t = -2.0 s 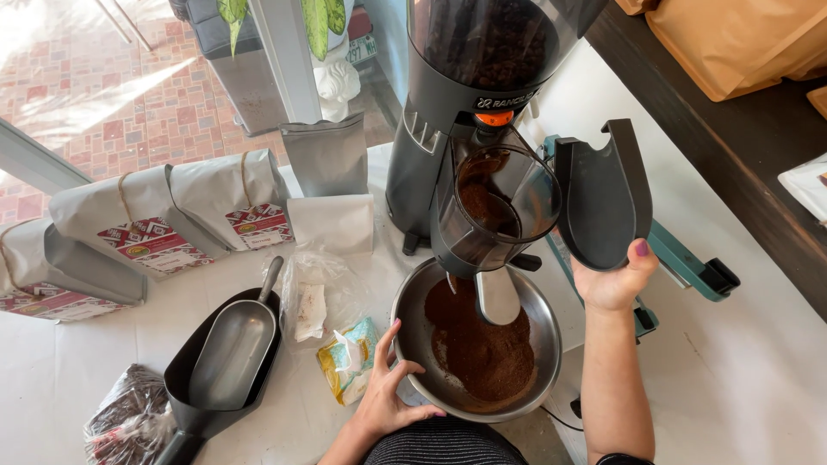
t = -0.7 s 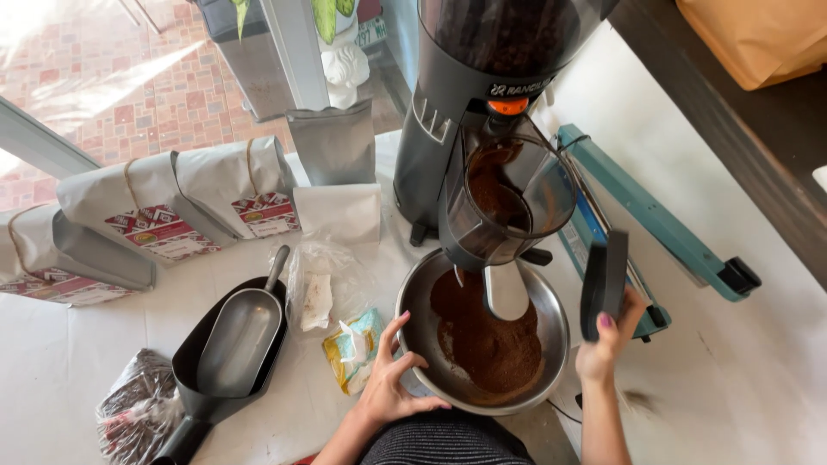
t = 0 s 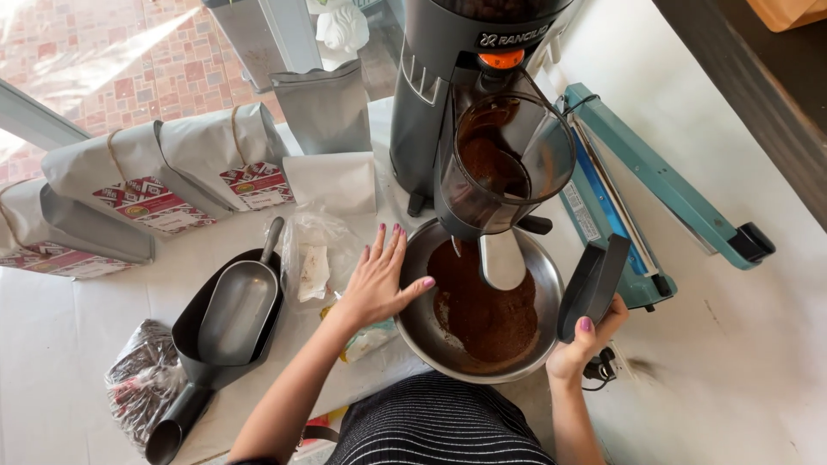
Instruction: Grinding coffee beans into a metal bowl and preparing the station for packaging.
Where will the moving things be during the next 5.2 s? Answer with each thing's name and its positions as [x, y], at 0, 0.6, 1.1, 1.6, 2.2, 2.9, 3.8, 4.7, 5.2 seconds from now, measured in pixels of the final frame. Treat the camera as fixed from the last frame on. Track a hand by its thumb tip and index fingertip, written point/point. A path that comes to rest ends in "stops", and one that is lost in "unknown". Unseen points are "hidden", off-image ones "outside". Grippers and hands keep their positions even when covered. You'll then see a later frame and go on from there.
left hand: [432, 281]/[403, 232] [434, 262]/[432, 265] [440, 332]/[424, 291] [441, 377]/[418, 309] [441, 376]/[417, 321] stops

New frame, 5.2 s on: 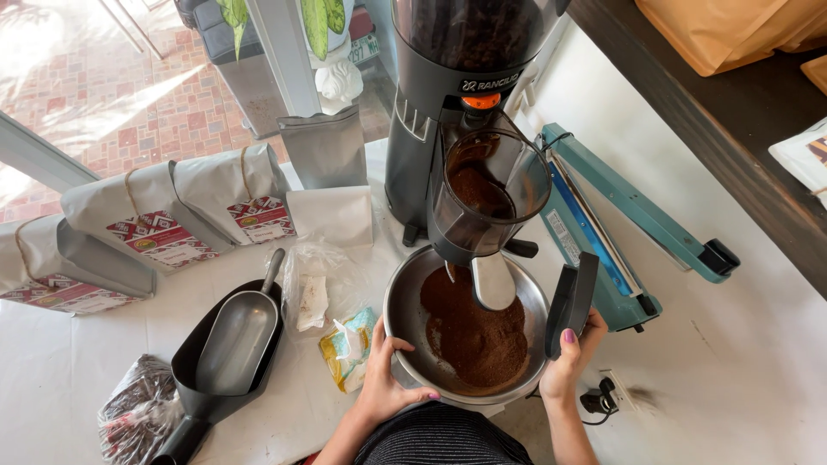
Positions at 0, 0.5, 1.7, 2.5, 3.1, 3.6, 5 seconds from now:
left hand: [437, 394]/[412, 351] [434, 392]/[411, 352] [439, 395]/[415, 347] [439, 396]/[414, 347] [454, 399]/[423, 351] stops
right hand: [567, 332]/[577, 314] [563, 326]/[574, 313] [566, 332]/[576, 313] [569, 333]/[576, 315] [574, 329]/[581, 308] [580, 330]/[584, 306] [591, 328]/[596, 302]

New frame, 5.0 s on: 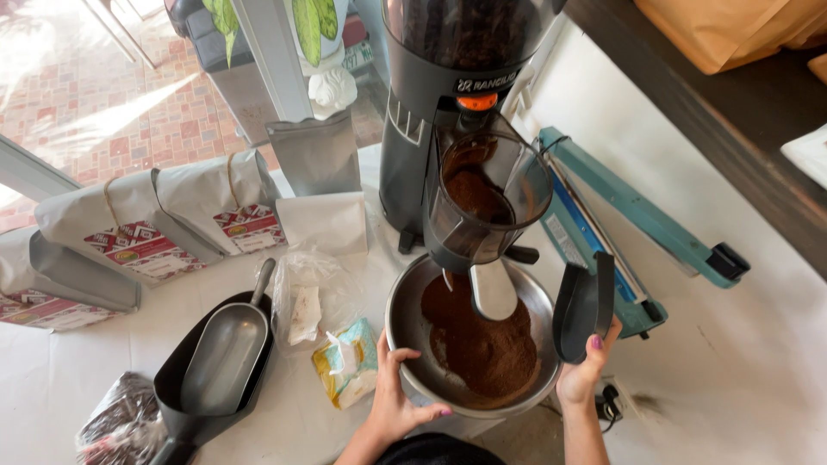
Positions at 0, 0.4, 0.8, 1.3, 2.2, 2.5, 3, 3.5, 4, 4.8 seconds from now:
left hand: [448, 411]/[417, 356] [447, 410]/[415, 354] [446, 409]/[405, 346] [408, 279]/[418, 257] [449, 401]/[409, 353] [450, 406]/[413, 354] stops

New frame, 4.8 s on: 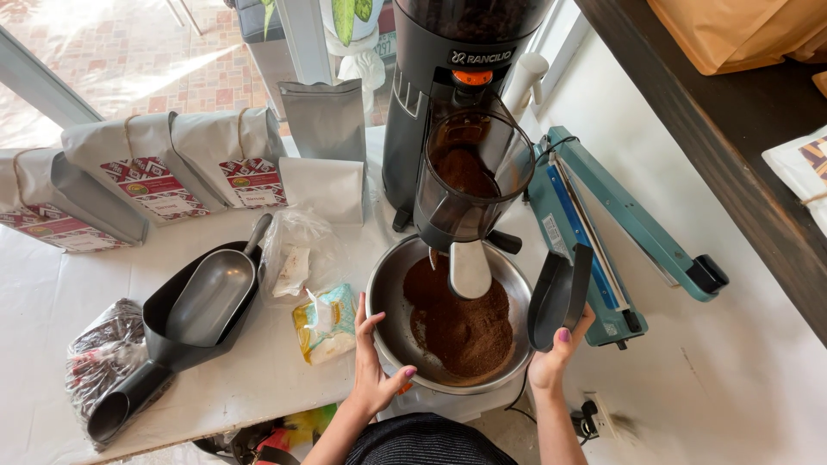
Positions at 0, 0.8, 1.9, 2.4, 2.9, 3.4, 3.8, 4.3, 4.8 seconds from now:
black plastic grinder lid: [560, 297] [556, 298] [553, 298] [556, 298] [557, 297] [555, 297] [556, 296] [588, 214] [484, 146]
left hand: [413, 367]/[386, 315] [417, 367]/[389, 316] [415, 364]/[389, 316] [414, 367]/[386, 317] [408, 369]/[382, 325] [414, 372]/[393, 332] [416, 371]/[397, 333] [418, 371]/[395, 349] [417, 376]/[392, 351]
right hand: [561, 329]/[570, 299] [553, 335]/[565, 304] [550, 335]/[563, 303] [550, 335]/[564, 303] [548, 333]/[563, 301] [545, 334]/[562, 302] [546, 334]/[562, 304] [557, 264]/[601, 216] [451, 195]/[484, 138]

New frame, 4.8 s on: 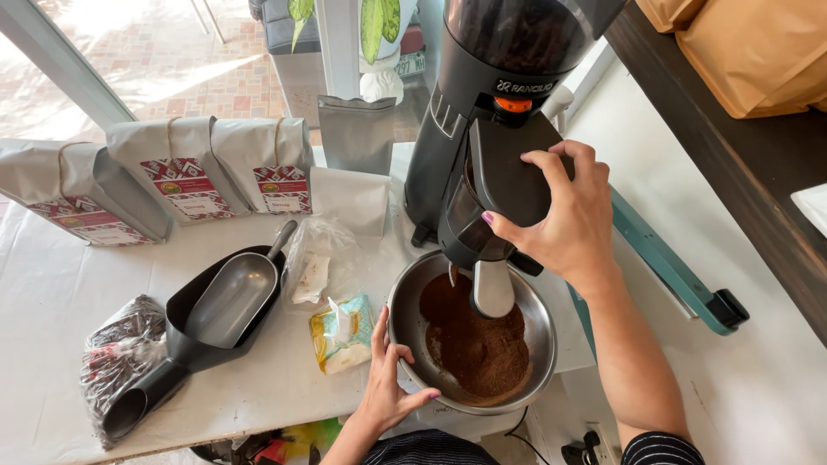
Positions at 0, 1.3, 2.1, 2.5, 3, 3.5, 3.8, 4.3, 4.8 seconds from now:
steel bowl of ground coffee: [472, 332] [474, 331] [475, 330] [479, 327] stops
large black plastic scoop: [212, 323] [212, 323] [212, 323] [212, 323] [208, 317] [214, 299] [212, 294] [210, 292] [185, 270]
small metal scoop: [234, 298] [234, 298] [234, 298] [234, 298] [233, 296] [236, 278] [233, 278] [246, 274] [225, 259]
left hand: [439, 390]/[412, 363] [441, 390]/[411, 353] [447, 396]/[418, 364] [249, 369]/[192, 346] [248, 355]/[198, 329] [236, 342]/[195, 307] [231, 339]/[191, 309] [223, 340]/[181, 312] [181, 319]/[147, 289]
right hand: [489, 213]/[526, 161] [573, 326]/[586, 309] [539, 360]/[542, 330] [538, 361]/[552, 328] [553, 346]/[567, 331] [559, 346]/[574, 341] [333, 370]/[328, 359] [301, 246]/[285, 230] [290, 237]/[278, 233]

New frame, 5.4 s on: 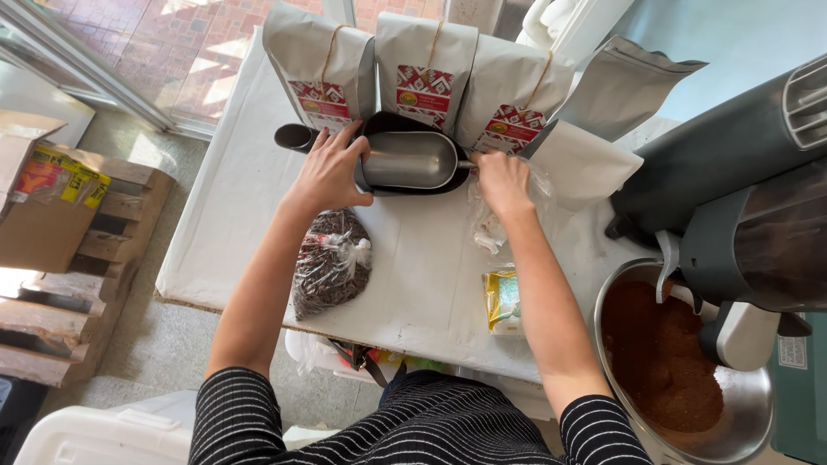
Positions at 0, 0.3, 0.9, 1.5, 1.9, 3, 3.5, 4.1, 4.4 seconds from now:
knotted bag of coffee beans: [331, 262] [331, 262] [331, 262] [319, 249] [322, 260] stops
clear empty plastic bag: [517, 207] [517, 207] [517, 207] [538, 219] [540, 221] [540, 221] [540, 221] [530, 213] [527, 206]
yellow and teal tissue pack: [504, 301] [504, 301] [504, 301] [504, 301] [504, 301] [518, 303] [494, 308] [487, 308] [487, 308]
crumpled white tissue: [490, 232] [490, 232] [490, 232] [490, 232] [490, 232] [490, 232] [514, 240] [514, 219] [508, 200]
left hand: [371, 199]/[362, 159] [371, 202]/[368, 154] [345, 279]/[300, 226] [303, 264]/[290, 231] [317, 274]/[296, 223] [487, 322]/[496, 305] [462, 319]/[474, 304] [479, 262]/[484, 251] [488, 238]/[511, 208]
right hand: [488, 184]/[477, 166] [482, 176]/[475, 166] [570, 191]/[582, 178] [588, 211]/[591, 195] [606, 238]/[638, 198] [540, 352]/[542, 327] [514, 267]/[522, 248] [528, 220]/[529, 213] [510, 212]/[513, 202]

